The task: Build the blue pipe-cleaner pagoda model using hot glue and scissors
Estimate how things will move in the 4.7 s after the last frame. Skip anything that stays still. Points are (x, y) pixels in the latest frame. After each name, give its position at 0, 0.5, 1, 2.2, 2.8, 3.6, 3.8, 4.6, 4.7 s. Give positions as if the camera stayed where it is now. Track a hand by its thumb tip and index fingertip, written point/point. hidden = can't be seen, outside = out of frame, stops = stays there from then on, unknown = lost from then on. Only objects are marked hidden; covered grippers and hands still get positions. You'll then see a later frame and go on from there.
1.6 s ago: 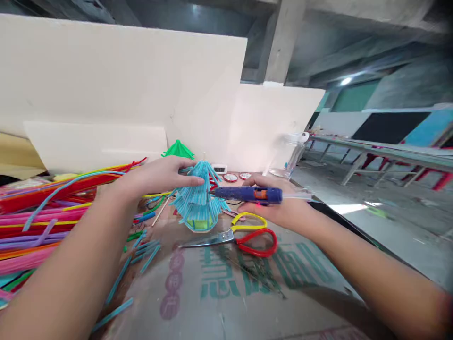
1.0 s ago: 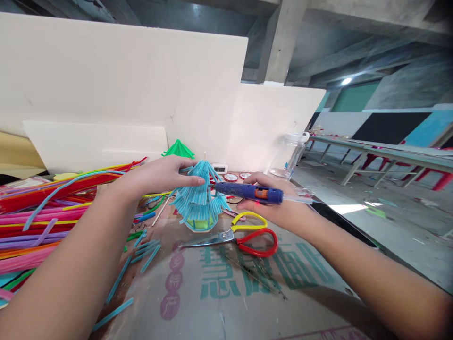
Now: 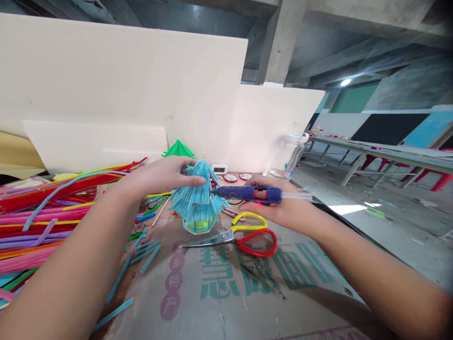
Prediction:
dark blue hot glue gun: (251, 194) (252, 193) (253, 193) (253, 193) (263, 181) (255, 193) (256, 193) (230, 172) (227, 171)
left hand: (206, 182)/(199, 170) (210, 180)/(198, 169) (209, 179)/(199, 169) (211, 181)/(201, 171) (209, 183)/(202, 173) (211, 181)/(203, 174) (211, 182)/(202, 173) (177, 140)/(182, 147) (183, 144)/(187, 145)
right hand: (239, 208)/(240, 189) (240, 205)/(243, 188) (241, 206)/(242, 188) (241, 206)/(243, 188) (248, 195)/(254, 185) (246, 208)/(244, 186) (247, 209)/(246, 185) (227, 179)/(228, 179) (224, 179)/(226, 179)

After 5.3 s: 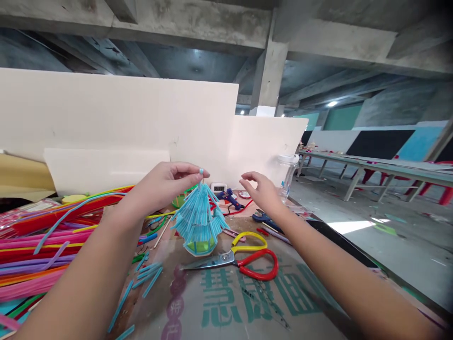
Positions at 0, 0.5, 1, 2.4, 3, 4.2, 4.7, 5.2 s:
scissors with red and yellow handles: (236, 258) (236, 258) (236, 258) (236, 258) (236, 258) (236, 258) (236, 258) (247, 255)
short blue pipe-cleaner piece: (202, 173) (217, 196) (217, 211) (209, 210) (209, 209) (209, 209) hidden hidden
left hand: (205, 177)/(206, 180) (222, 194)/(216, 196) (204, 171)/(198, 167) (207, 186)/(202, 189) (207, 187)/(203, 189) (206, 187)/(202, 189) (209, 188)/(208, 189) (209, 187)/(208, 188)
right hand: (241, 181)/(241, 178) (220, 210)/(221, 220) (213, 223)/(217, 232) (207, 231)/(211, 242) (209, 227)/(211, 235) (210, 229)/(216, 229) (247, 248)/(241, 245) unknown

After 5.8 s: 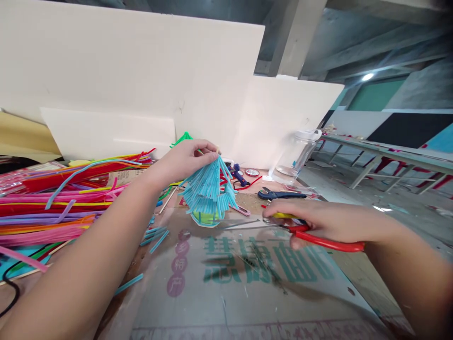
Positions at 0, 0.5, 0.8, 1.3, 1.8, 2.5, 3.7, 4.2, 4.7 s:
blue pipe-cleaner pagoda: (209, 191) (216, 193) (218, 193) (218, 193) (215, 193) stops
scissors with red and yellow handles: (282, 223) (276, 217) (273, 214) (268, 214) (265, 214) (267, 217) (265, 222) (267, 227) (244, 236)
left hand: (218, 156)/(219, 158) (231, 160)/(231, 162) (234, 162)/(235, 163) (236, 162)/(235, 164) (233, 161)/(233, 162) (233, 161)/(232, 162) (232, 161)/(232, 162) (230, 161)/(230, 161) (222, 157)/(220, 159)

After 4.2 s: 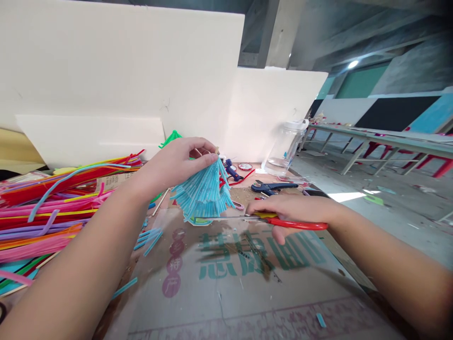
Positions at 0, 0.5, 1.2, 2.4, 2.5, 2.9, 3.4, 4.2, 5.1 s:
blue pipe-cleaner pagoda: (203, 191) (202, 190) (199, 190) (208, 192) (206, 189) (202, 190) (202, 187) (199, 188) (186, 191)
scissors with red and yellow handles: (259, 219) (237, 231) (239, 237) stops
left hand: (216, 156)/(217, 157) (209, 154)/(207, 155) (213, 155)/(210, 158) (201, 208)/(184, 164) (197, 209)/(182, 174) (192, 210)/(172, 183) (191, 207)/(186, 212) (201, 218)/(192, 210) (177, 202)/(184, 194)
right hand: (265, 224)/(252, 224) (239, 216)/(233, 215) (196, 205)/(199, 214) (239, 195)/(231, 198) (233, 204)/(227, 206) (222, 215)/(217, 212) (220, 216)/(213, 215) (222, 213)/(215, 214) (222, 213)/(214, 206)

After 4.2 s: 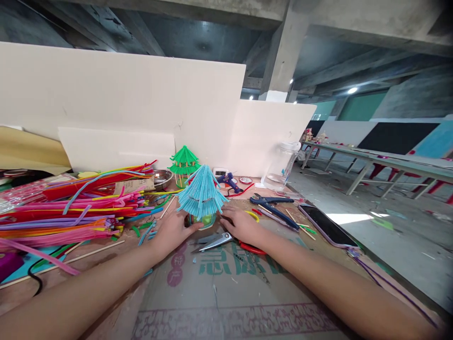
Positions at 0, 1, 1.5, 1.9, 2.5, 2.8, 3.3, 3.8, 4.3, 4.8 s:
blue pipe-cleaner pagoda: (202, 196) (191, 198) (194, 197) (203, 202) (201, 201) (207, 198) (216, 199) (215, 200) (207, 196) (204, 194)
left hand: (203, 222)/(195, 216) (183, 207)/(189, 200) (187, 207)/(192, 197) (190, 219)/(191, 219) (189, 211)/(192, 204) (191, 210)/(192, 211) (195, 209)/(185, 187) (203, 222)/(198, 216) (198, 218)/(191, 213) (198, 217)/(196, 206)
right hand: (221, 220)/(216, 220) (222, 220)/(215, 213) (222, 220)/(215, 215) (220, 220)/(219, 221) (217, 219)/(216, 220) (224, 213)/(220, 215) (231, 209)/(225, 209) (230, 210)/(227, 213) (228, 211)/(222, 214) (255, 234)/(228, 230)

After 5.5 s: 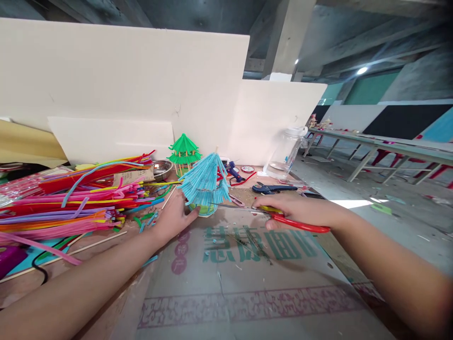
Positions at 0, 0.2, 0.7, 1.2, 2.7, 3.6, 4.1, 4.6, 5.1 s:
scissors with red and yellow handles: (269, 213) (261, 211) (256, 211) (252, 213) (256, 211) stops
left hand: (198, 206)/(197, 192) (198, 206)/(195, 197) (198, 209)/(191, 208) (199, 212)/(194, 205) unknown
right hand: (268, 225)/(254, 212) (260, 224)/(255, 216) (253, 223)/(255, 219) (250, 229)/(249, 222) (257, 227)/(249, 218) (256, 224)/(255, 218) (255, 227)/(250, 220) (252, 227)/(251, 218) (252, 222)/(249, 222)

